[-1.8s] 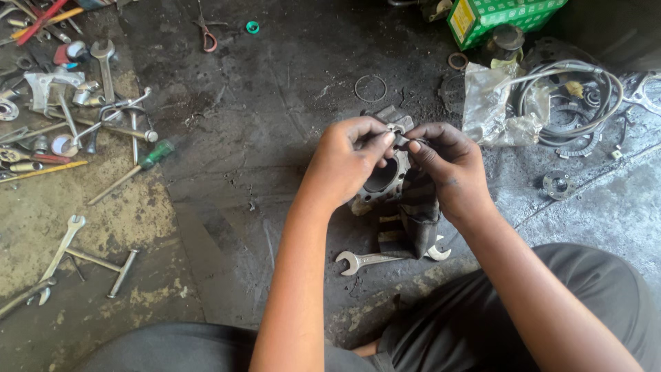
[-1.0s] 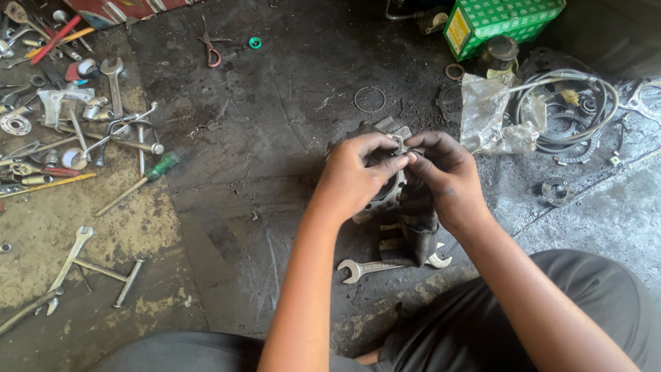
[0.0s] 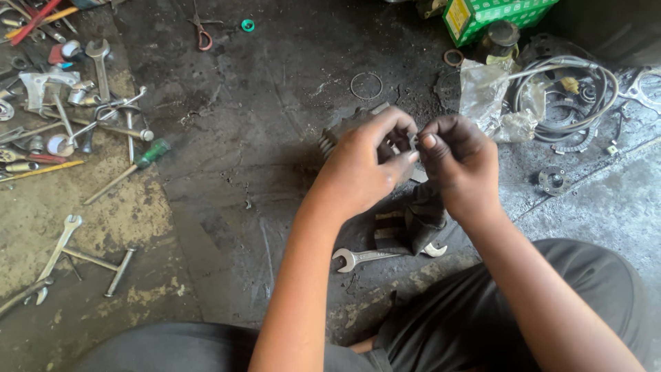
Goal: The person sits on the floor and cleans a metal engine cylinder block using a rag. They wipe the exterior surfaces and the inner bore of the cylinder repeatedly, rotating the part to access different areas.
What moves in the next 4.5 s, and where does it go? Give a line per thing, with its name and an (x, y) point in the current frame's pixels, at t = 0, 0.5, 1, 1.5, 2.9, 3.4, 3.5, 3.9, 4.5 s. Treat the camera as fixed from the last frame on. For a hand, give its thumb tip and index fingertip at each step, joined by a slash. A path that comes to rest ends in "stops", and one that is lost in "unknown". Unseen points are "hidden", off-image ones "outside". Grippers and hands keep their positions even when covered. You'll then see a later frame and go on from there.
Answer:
small dark abrasive scrap: (417, 141) (418, 138) (418, 134) (417, 138) (356, 171) hidden hidden hidden hidden
left hand: (414, 156)/(407, 139) (409, 122)/(397, 153) (420, 135)/(404, 142) (415, 120)/(411, 151) (320, 111)/(322, 139) (327, 110)/(327, 138) (328, 110)/(329, 139) (325, 104)/(329, 152) (339, 109)/(308, 117)
right hand: (426, 139)/(427, 139) (411, 150)/(412, 139) (419, 138)/(424, 138) (421, 139)/(426, 137) (367, 173)/(366, 166) (364, 178)/(355, 167) (364, 176)/(354, 165) (364, 183)/(354, 168) (362, 183)/(357, 179)

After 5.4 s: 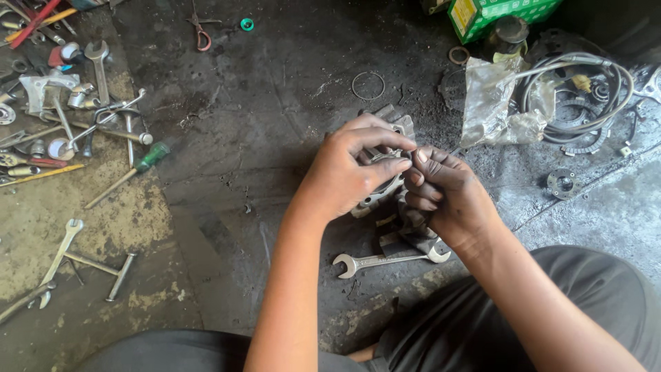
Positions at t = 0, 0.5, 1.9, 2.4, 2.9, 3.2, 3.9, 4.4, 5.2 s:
metal engine cylinder block: (384, 160) (384, 160) (384, 160) (380, 144) (378, 144) (378, 146) (380, 146) (380, 152) (380, 152)
dark striped rag: (408, 236) (408, 236) (408, 236) (408, 236) (408, 236) (408, 236) (408, 236) (408, 236) (398, 161)
small dark abrasive scrap: (409, 154) (402, 148) (365, 162) hidden hidden hidden hidden hidden hidden
left hand: (404, 166)/(410, 146) (398, 137)/(395, 130) (338, 130)/(330, 139) (339, 132)/(333, 146) (340, 128)/(334, 147) (338, 127)/(326, 130) (344, 124)/(324, 122) (330, 116)/(323, 123) (314, 77)/(316, 87)
right hand: (422, 156)/(416, 160) (400, 154)/(402, 149) (372, 162)/(375, 157) (363, 176)/(362, 167) (358, 169)/(360, 162) (359, 176)/(359, 168) (358, 176)/(359, 167) (418, 142)/(416, 136) (427, 199)/(413, 209)

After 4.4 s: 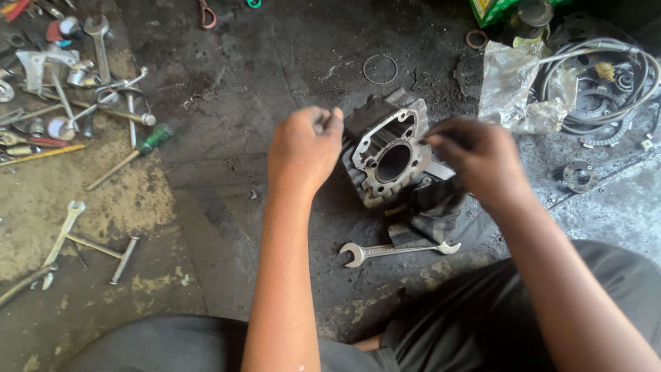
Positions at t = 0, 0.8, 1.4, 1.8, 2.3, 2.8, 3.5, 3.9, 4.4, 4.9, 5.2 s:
dark striped rag: (429, 212) (405, 160) (551, 134) (490, 169) (468, 203) stops
left hand: (341, 112)/(332, 118) (327, 71)/(330, 81) (524, 241)/(536, 228) (401, 112)/(399, 110) (383, 135)/(377, 128) (335, 115)/(323, 101) (368, 130)/(358, 119) (370, 128)/(358, 118) (364, 129)/(354, 121) stops
right hand: (430, 140)/(428, 134) (440, 200)/(424, 209) (630, 68)/(598, 71) (545, 106)/(577, 94) (399, 156)/(405, 147) (379, 176)/(388, 180) (384, 174)/(390, 164) (392, 190)/(383, 180) (381, 176)/(378, 164) (380, 181)/(378, 170) (374, 172)/(383, 163)

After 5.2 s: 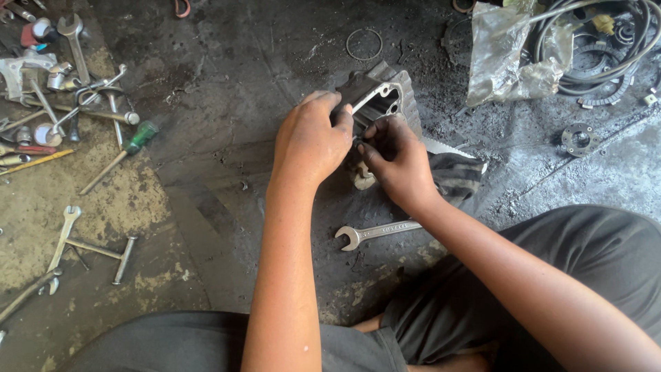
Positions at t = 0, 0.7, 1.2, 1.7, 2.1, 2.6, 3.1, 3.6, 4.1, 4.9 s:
left hand: (345, 105)/(335, 97) (343, 105)/(335, 96) (344, 103)/(333, 93) (349, 103)/(340, 96) (347, 105)/(337, 96) (347, 106)/(334, 84) stops

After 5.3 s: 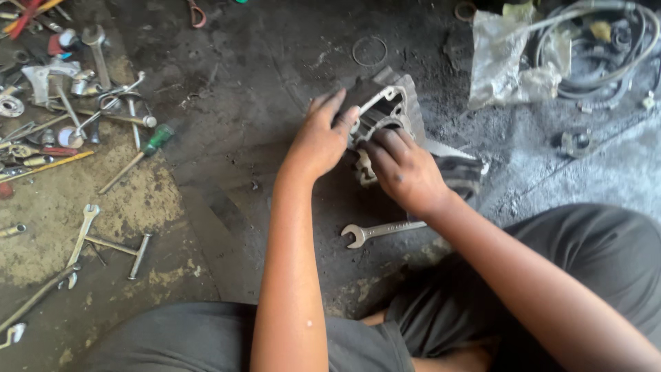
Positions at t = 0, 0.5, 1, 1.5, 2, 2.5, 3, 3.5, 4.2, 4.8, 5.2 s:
left hand: (355, 108)/(341, 89) (356, 111)/(343, 90) (358, 106)/(328, 78) (357, 108)/(326, 79) (357, 109)/(331, 83) (355, 108)/(335, 85) stops
right hand: (378, 164)/(365, 145) (367, 157)/(370, 147) (370, 152)/(375, 146) (373, 150)/(376, 146) (428, 118)/(424, 98) (374, 155)/(379, 141) (360, 165)/(369, 144) (371, 157)/(366, 144) (368, 152)/(372, 142) (364, 163)/(368, 150) (374, 154)/(364, 142)

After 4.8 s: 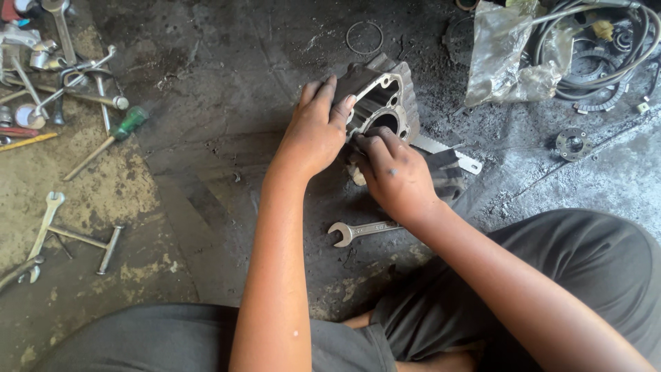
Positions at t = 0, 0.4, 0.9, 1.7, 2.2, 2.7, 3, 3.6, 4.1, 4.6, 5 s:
right hand: (359, 158)/(364, 145) (370, 148)/(360, 136) (371, 153)/(358, 143) (355, 148)/(362, 135) (367, 140)/(372, 131) (364, 144)/(368, 136) (364, 145)/(368, 137) (367, 153)/(361, 141) (365, 136)/(374, 132) (360, 149)/(367, 135) (363, 145)/(364, 135)

